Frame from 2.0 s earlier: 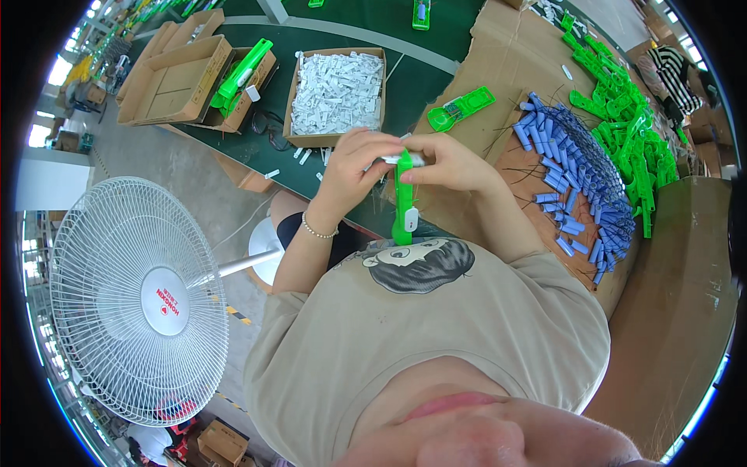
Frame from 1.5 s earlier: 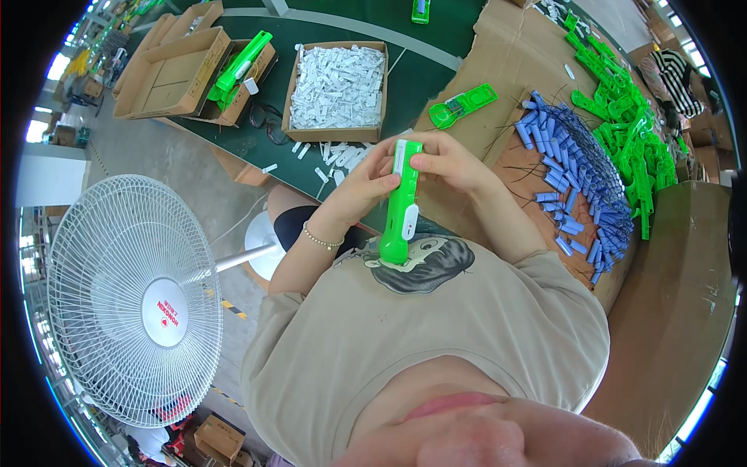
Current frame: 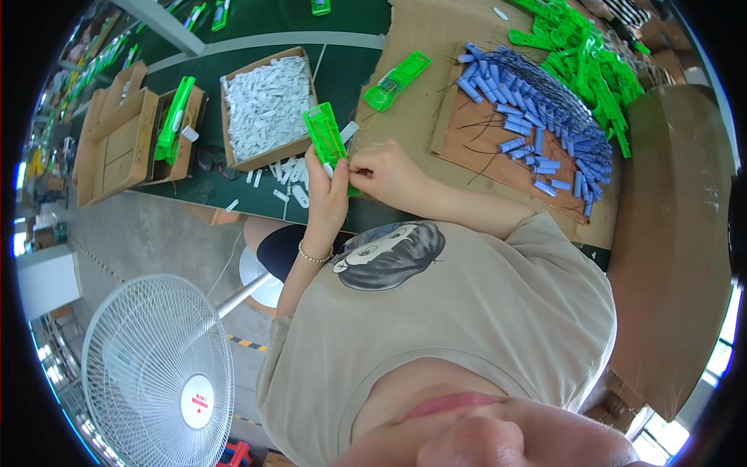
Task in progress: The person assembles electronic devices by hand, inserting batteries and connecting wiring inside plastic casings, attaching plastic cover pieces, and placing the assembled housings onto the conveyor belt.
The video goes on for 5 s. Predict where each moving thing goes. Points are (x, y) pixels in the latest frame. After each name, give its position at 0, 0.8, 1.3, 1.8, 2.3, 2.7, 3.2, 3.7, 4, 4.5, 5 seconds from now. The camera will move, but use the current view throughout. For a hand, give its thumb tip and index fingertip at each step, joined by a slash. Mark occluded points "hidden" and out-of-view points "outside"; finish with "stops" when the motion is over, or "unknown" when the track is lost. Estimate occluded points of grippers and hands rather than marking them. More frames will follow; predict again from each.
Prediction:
green plastic casing: (328, 142) (333, 148) (322, 149) (304, 193) (269, 218) (271, 207) (275, 188) (301, 178) (316, 188) outside outside
blue battery with wires: (468, 90) (443, 85) (326, 155) (306, 190) (266, 214) (267, 201) (277, 185) (300, 174) (313, 181) outside outside
small white plastic piece: hidden hidden hidden hidden hidden hidden (277, 148) (298, 140) (318, 141) hidden hidden
left hand: (345, 162)/(330, 138) (350, 166)/(341, 139) (347, 171)/(328, 142) (331, 197)/(321, 168) (298, 211)/(289, 195) (301, 201)/(289, 184) (307, 189)/(292, 175) (327, 184)/(311, 163) (332, 194)/(331, 169) (351, 210)/(344, 192) (350, 213)/(348, 198)
right hand: (352, 176)/(361, 175) (441, 88)/(445, 66) (338, 151)/(342, 133) (309, 160)/(303, 146) (269, 102)/(263, 100) (269, 102)/(263, 100) (290, 140)/(297, 143) (306, 137)/(323, 138) (317, 146)/(327, 141) (365, 4)/(359, 10) (406, 69)/(390, 62)

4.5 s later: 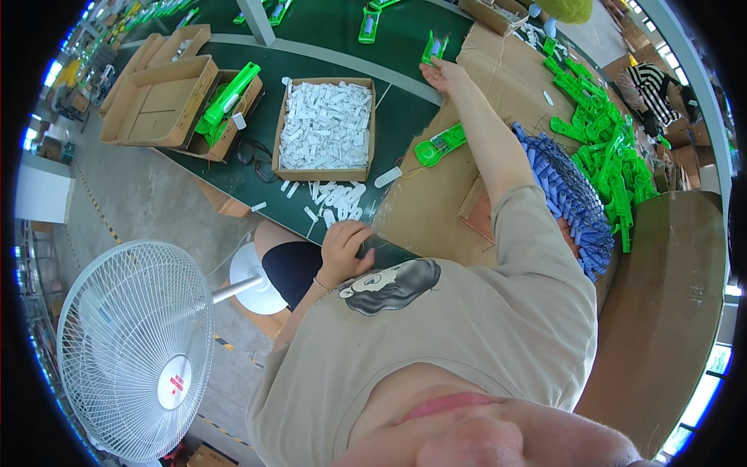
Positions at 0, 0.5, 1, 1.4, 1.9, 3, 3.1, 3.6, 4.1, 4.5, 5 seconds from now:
green plastic casing: (444, 144) (444, 144) (422, 153) (353, 141) (347, 148) (405, 191) (406, 215) (402, 234) (386, 174) (382, 181) (387, 192)
white oblong wired module: (389, 176) (389, 176) (406, 181) (421, 186) (442, 192) (396, 144) (383, 168) (397, 194) hidden hidden hidden
left hand: (368, 246)/(369, 228) (366, 249)/(369, 235) (386, 191)/(384, 154) (350, 165)/(368, 133) (357, 181)/(347, 143) (406, 220)/(393, 175) (395, 207)/(377, 165) (403, 222)/(396, 176) (392, 206)/(382, 168) (386, 200)/(377, 168) (387, 207)/(388, 180)
right hand: (431, 57)/(424, 61) (452, 131)/(439, 120) (440, 161)/(418, 151) (400, 189)/(386, 147) (442, 194)/(415, 180) (413, 178)/(409, 161) (411, 190)/(403, 173) (418, 201)/(391, 189) (402, 182)/(400, 175) (389, 214)/(395, 214) (513, 137)/(513, 131)

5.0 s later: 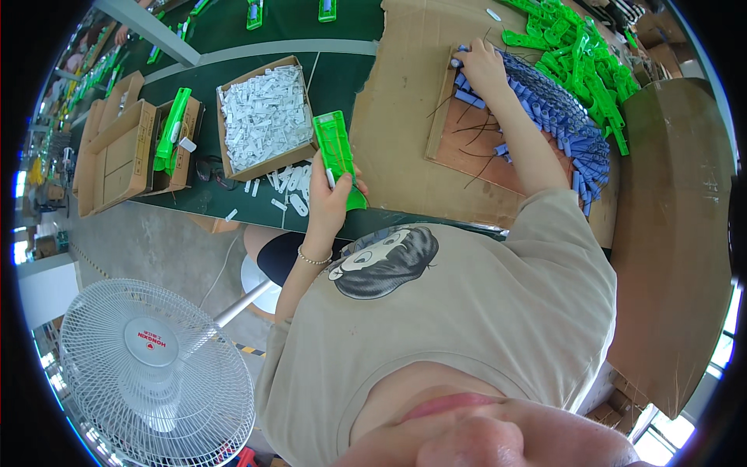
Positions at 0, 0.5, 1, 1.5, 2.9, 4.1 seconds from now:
green plastic casing: (338, 158) (335, 150) (328, 163) (298, 197) (257, 194) (330, 195)
blue battery with wires: (462, 81) (344, 149) (316, 165) (284, 198) (252, 206) (323, 184)
small white plastic piece: hidden hidden hidden hidden (294, 175) (323, 152)
left hand: (346, 172)/(339, 146) (348, 171)/(335, 142) (347, 177)/(327, 152) (308, 201)/(303, 186) (293, 191)/(263, 182) (337, 201)/(334, 183)
right hand: (465, 63)/(463, 57) (355, 149)/(353, 129) (333, 162)/(331, 143) (287, 181)/(280, 156) (300, 184)/(298, 181) (328, 153)/(332, 149)

